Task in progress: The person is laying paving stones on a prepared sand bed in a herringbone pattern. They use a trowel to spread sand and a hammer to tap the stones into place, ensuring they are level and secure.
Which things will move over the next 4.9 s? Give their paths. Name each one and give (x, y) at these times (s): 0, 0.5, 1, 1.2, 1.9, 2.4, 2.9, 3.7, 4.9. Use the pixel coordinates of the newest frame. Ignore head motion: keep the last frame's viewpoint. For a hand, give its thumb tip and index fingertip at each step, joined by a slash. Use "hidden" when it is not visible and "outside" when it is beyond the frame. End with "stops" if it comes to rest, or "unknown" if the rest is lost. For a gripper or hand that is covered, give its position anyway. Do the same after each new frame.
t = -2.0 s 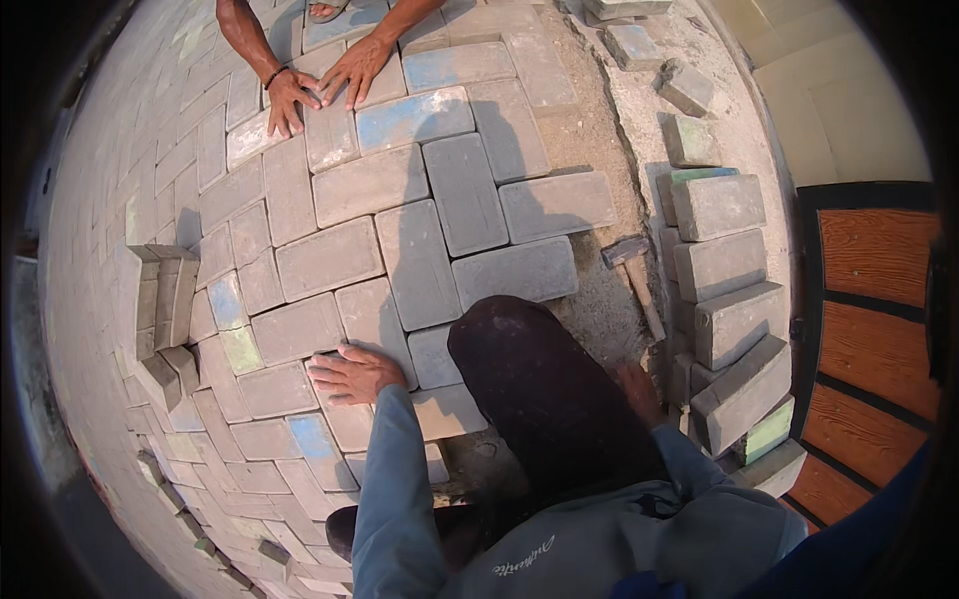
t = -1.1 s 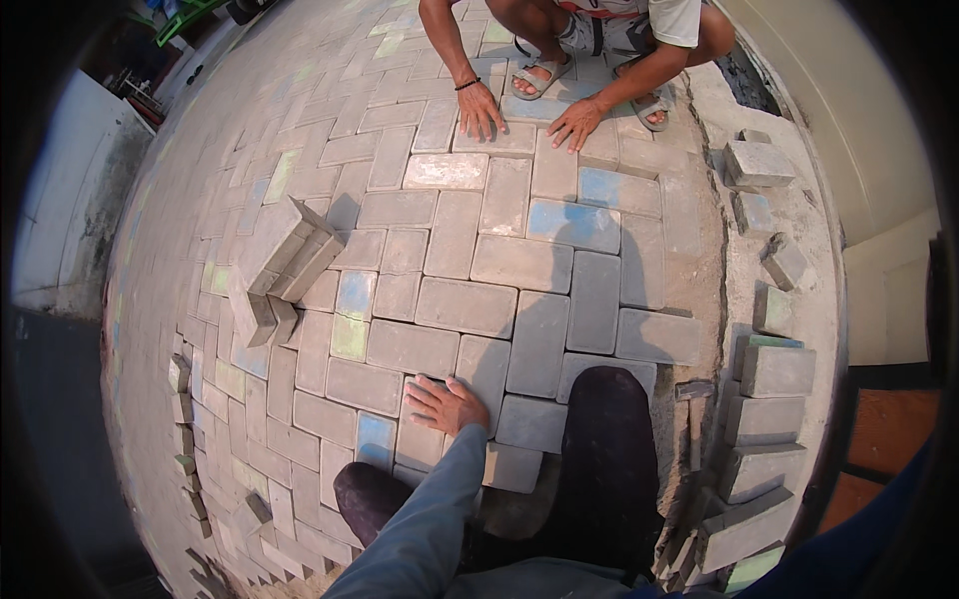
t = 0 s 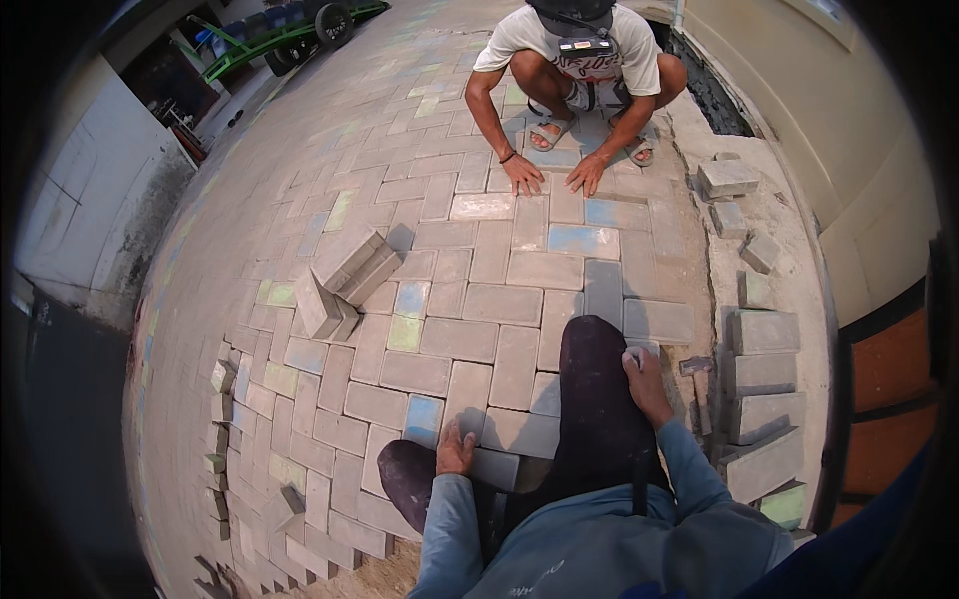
right hand: (624, 363)/(629, 356) (573, 374)/(578, 351) stops

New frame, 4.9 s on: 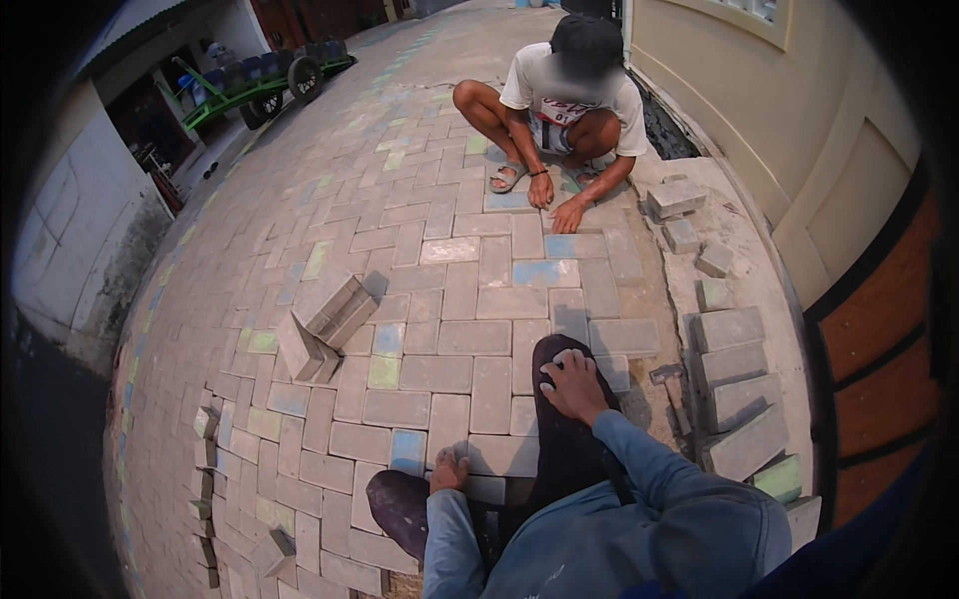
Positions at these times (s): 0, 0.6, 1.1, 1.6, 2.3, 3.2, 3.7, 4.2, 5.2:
left hand: (467, 458)/(451, 447) (468, 457)/(452, 447) (468, 457)/(453, 446) (468, 456)/(451, 447) (470, 453)/(453, 443) (444, 487)/(424, 479) (443, 491)/(423, 481) (433, 498)/(414, 488) unknown
right hand: (546, 388)/(549, 370) (547, 388)/(550, 370) (547, 388)/(550, 369) (545, 388)/(549, 368) (542, 380)/(543, 361) (473, 400)/(467, 383) (551, 387)/(554, 368) (540, 391)/(545, 370) (540, 391)/(546, 371)

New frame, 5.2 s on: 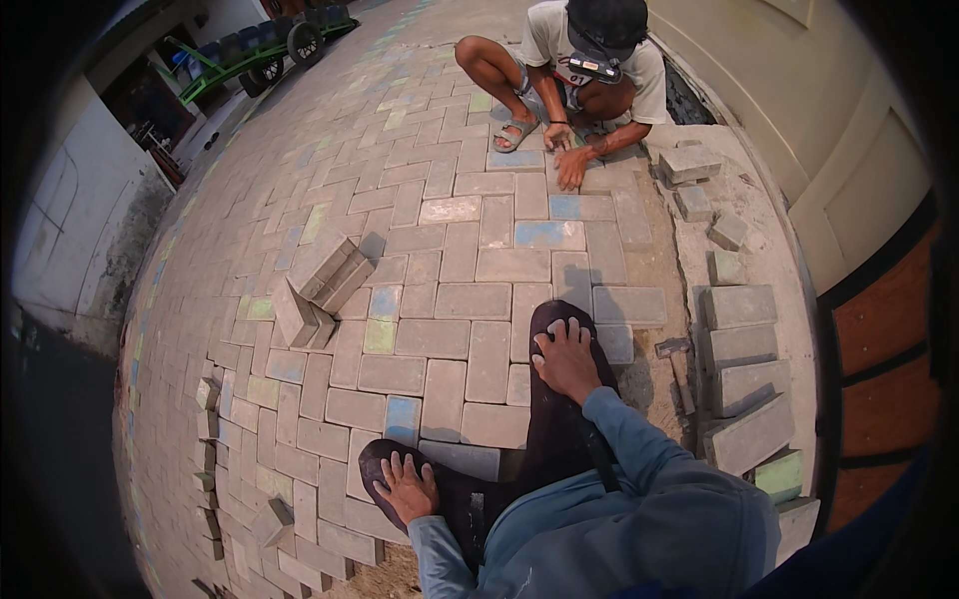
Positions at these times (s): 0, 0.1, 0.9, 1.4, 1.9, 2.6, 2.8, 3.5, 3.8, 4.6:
right hand: (537, 360)/(544, 339) (537, 359)/(545, 339) (539, 358)/(544, 337) (536, 359)/(544, 337) (538, 359)/(545, 339) (537, 358)/(544, 338) (538, 358)/(545, 339) (537, 358)/(542, 338) (551, 358)/(556, 341) (557, 358)/(561, 340)

